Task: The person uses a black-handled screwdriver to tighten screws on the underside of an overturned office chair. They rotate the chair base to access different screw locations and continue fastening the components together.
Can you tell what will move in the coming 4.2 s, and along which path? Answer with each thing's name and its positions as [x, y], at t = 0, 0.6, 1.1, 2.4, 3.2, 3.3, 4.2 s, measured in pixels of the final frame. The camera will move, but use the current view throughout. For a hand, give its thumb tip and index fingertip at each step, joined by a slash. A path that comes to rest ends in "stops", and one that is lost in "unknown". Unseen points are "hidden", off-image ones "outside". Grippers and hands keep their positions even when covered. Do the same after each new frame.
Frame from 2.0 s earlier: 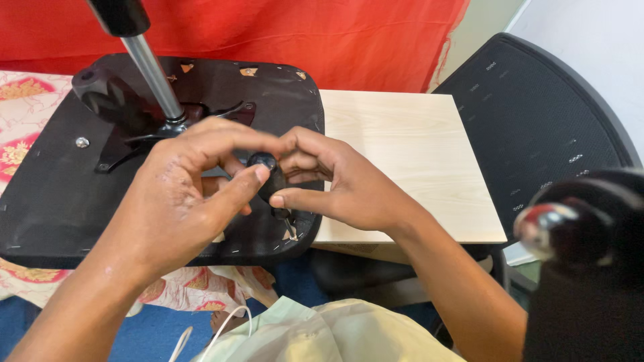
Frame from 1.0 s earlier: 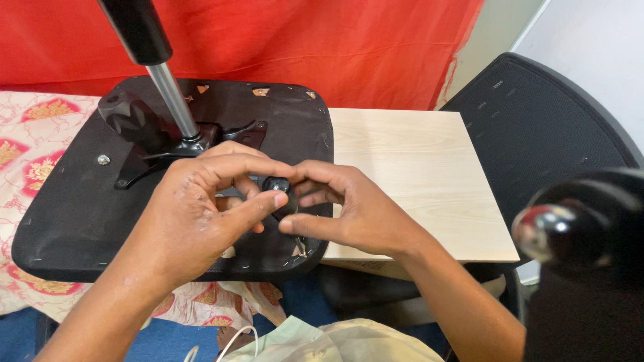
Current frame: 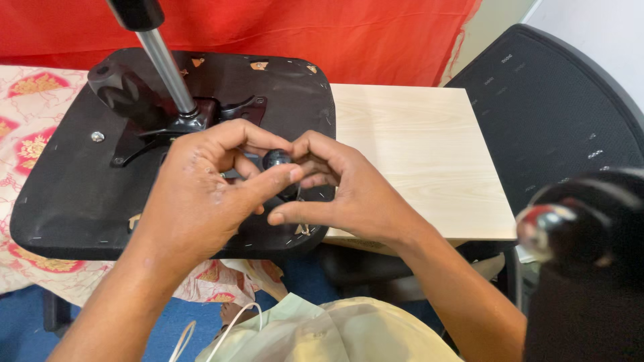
left hand: [289, 173]/[290, 152] [298, 176]/[282, 153] [296, 175]/[272, 164] [277, 173]/[278, 152] [286, 173]/[290, 149] [281, 175]/[289, 152] [284, 182]/[298, 148]
right hand: [280, 218]/[288, 174] [282, 203]/[285, 177] [282, 208]/[277, 178] [281, 204]/[286, 158] [283, 201]/[279, 163] [287, 196]/[277, 160] [282, 195]/[277, 160]

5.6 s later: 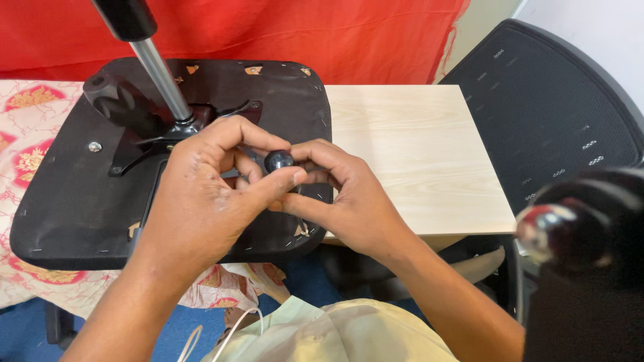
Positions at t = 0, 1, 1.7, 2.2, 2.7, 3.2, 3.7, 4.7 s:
black-handled screwdriver: [283, 172] [274, 175] [273, 185] [277, 178] stops
left hand: [295, 173]/[285, 149] [294, 173]/[281, 152] [280, 172]/[285, 157] [282, 179]/[287, 154] [275, 173]/[272, 157] [282, 176]/[271, 164] [282, 181]/[275, 160] [282, 179]/[280, 152]
right hand: [278, 203]/[279, 167] [275, 206]/[275, 176] [283, 199]/[276, 164] [276, 206]/[273, 162] [274, 218]/[272, 165] [277, 220]/[276, 167] [276, 218]/[272, 165] [282, 210]/[275, 171]

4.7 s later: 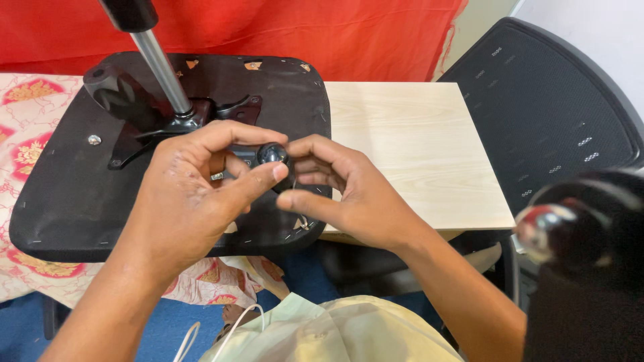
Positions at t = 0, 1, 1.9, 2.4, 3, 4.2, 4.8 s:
left hand: [285, 173]/[283, 147] [285, 175]/[286, 147] [278, 183]/[292, 160] [299, 168]/[293, 142] [281, 161]/[293, 140] [279, 163]/[282, 137] [289, 159]/[287, 139]
right hand: [285, 204]/[278, 165] [287, 204]/[280, 160] [279, 206]/[263, 166] [286, 198]/[288, 167] [287, 194]/[280, 157] [292, 188]/[278, 157] [283, 204]/[280, 159]

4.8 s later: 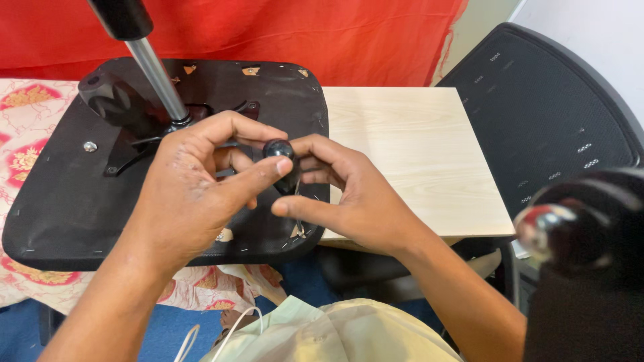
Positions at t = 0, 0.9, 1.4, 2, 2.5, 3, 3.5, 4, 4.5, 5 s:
left hand: [286, 167]/[284, 146] [278, 162]/[285, 131] [274, 163]/[280, 128] [270, 165]/[280, 139] [281, 171]/[286, 129] [284, 176]/[289, 128] [294, 179]/[287, 143] [301, 184]/[293, 140] [284, 180]/[285, 146] [281, 183]/[289, 149]
right hand: [281, 212]/[277, 166] [285, 190]/[277, 156] [278, 191]/[274, 156] [285, 185]/[273, 154] [282, 197]/[281, 162] [280, 196]/[281, 163] [279, 204]/[282, 167] [284, 205]/[280, 159] stops

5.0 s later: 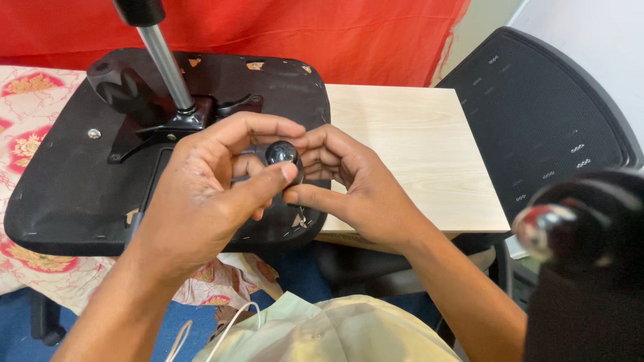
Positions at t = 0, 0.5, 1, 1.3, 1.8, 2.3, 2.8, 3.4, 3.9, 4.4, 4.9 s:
black-handled screwdriver: [288, 170] [288, 169] [285, 170] [288, 173] [292, 169] [286, 172] [289, 171] [302, 167] [295, 165] [289, 166] [285, 166]
left hand: [289, 172]/[297, 140] [290, 175]/[301, 138] [284, 166]/[293, 140] [297, 174]/[300, 149] [296, 176]/[299, 143] [286, 176]/[304, 139] [285, 183]/[311, 141] [296, 172]/[309, 121] [290, 167]/[300, 134] [288, 167]/[303, 136] [288, 156]/[302, 134]
right hand: [290, 197]/[287, 155] [289, 198]/[285, 156] [289, 196]/[288, 156] [289, 214]/[284, 169] [296, 204]/[287, 164] [298, 192]/[283, 157] [294, 198]/[280, 156] [311, 188]/[296, 157] [303, 186]/[292, 153] [295, 190]/[279, 158] [289, 187]/[273, 150]

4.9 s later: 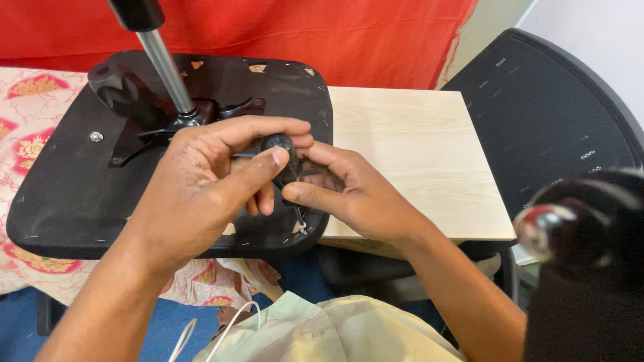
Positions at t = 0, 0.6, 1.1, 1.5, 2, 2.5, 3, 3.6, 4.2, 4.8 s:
black-handled screwdriver: [285, 169] [292, 164] [297, 161] [299, 159] [302, 158] [305, 164] [309, 164] [300, 167] [282, 178] [282, 176]
left hand: [287, 159]/[302, 137] [293, 155]/[306, 125] [295, 154]/[308, 118] [280, 156]/[284, 115] [304, 230]/[301, 219] [305, 229]/[305, 220] [306, 226]/[307, 217] [305, 226]/[302, 217] [304, 226]/[306, 219] [300, 222]/[306, 214]
right hand: [288, 190]/[273, 152] [299, 183]/[284, 161] [304, 179]/[289, 151] [303, 182]/[291, 148] [296, 183]/[289, 107] [309, 173]/[289, 135] [311, 156]/[298, 127] [277, 167]/[294, 138] [269, 177]/[273, 139] [274, 176]/[275, 133]

